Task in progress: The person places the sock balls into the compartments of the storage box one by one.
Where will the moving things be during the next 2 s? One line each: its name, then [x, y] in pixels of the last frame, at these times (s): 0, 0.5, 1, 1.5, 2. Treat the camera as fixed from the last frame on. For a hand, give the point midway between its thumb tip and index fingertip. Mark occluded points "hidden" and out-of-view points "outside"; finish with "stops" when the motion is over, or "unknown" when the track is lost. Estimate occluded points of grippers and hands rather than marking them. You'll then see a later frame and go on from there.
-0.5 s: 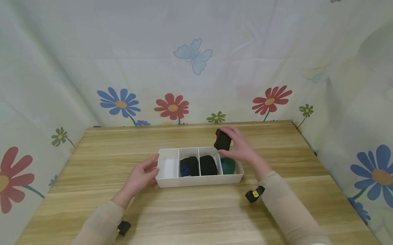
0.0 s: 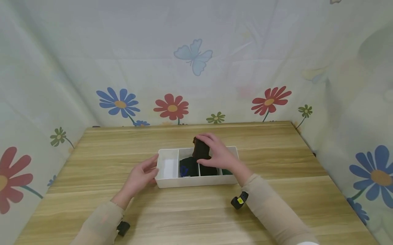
black sock ball: [201, 150] [186, 158] [175, 163] [167, 164] [169, 167]
right hand: [193, 148] [177, 156] [167, 162] [160, 163] [160, 162]

